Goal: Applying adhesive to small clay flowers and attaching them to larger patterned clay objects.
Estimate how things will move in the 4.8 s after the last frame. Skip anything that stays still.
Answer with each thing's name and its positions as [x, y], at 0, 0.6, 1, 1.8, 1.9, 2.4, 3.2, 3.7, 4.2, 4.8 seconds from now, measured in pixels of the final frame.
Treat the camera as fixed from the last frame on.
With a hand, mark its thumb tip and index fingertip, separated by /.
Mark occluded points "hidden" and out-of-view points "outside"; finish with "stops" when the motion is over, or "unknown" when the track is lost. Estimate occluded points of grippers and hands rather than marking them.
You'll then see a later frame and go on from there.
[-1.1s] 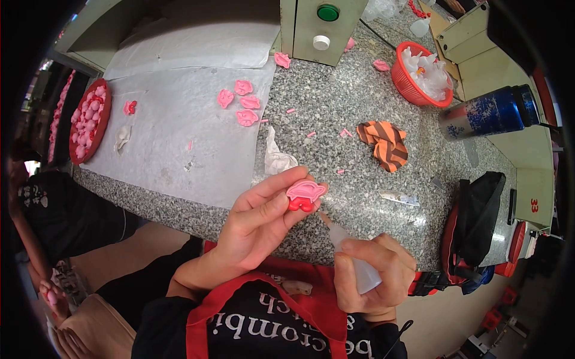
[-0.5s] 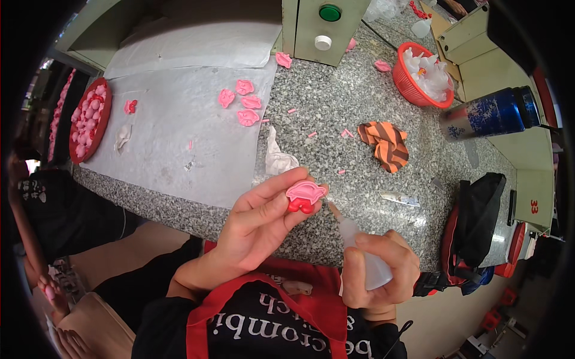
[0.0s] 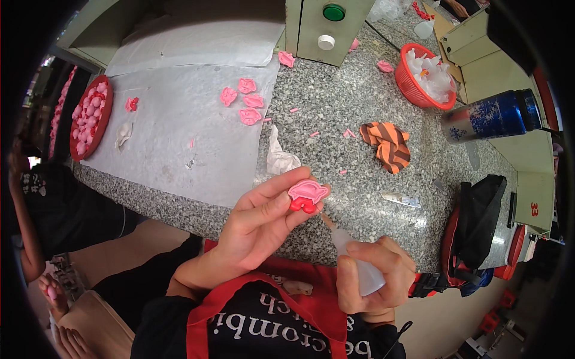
pink clay shell with red bow: [307, 195] [308, 194] [303, 190] [302, 182] [297, 182] [311, 187] [319, 200] hidden hidden hidden
translucent glue bottle: [357, 261] [348, 262] [396, 116] [372, 155] [371, 169] [349, 235] [347, 248] [336, 260] [351, 228] [348, 229]
round pink clay piece: hidden hidden hidden [342, 168] [342, 168] [319, 202] [324, 210] [319, 212] [308, 205] [311, 206]
right hand: [342, 257]/[359, 246] [336, 257]/[353, 248] [380, 117]/[381, 104] [350, 160]/[353, 151] [350, 166]/[357, 157] [325, 212]/[329, 194] [327, 216]/[332, 203] [321, 225]/[325, 215] [306, 225]/[320, 195] [302, 226]/[322, 198]

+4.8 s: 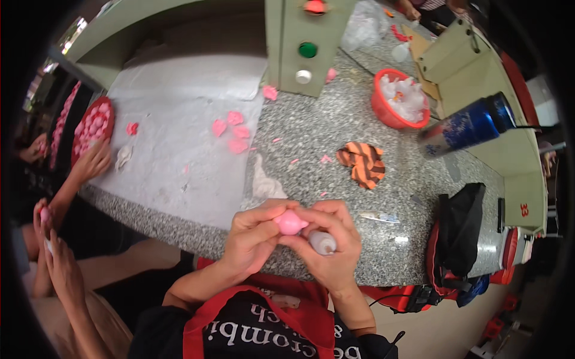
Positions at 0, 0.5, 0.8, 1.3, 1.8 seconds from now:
translucent glue bottle: [322, 241] [325, 242] [341, 244] [339, 243] [349, 241]
right hand: [282, 240]/[297, 214] [289, 234]/[305, 213] [305, 230]/[322, 208] [303, 228]/[322, 210] [311, 229]/[329, 219]

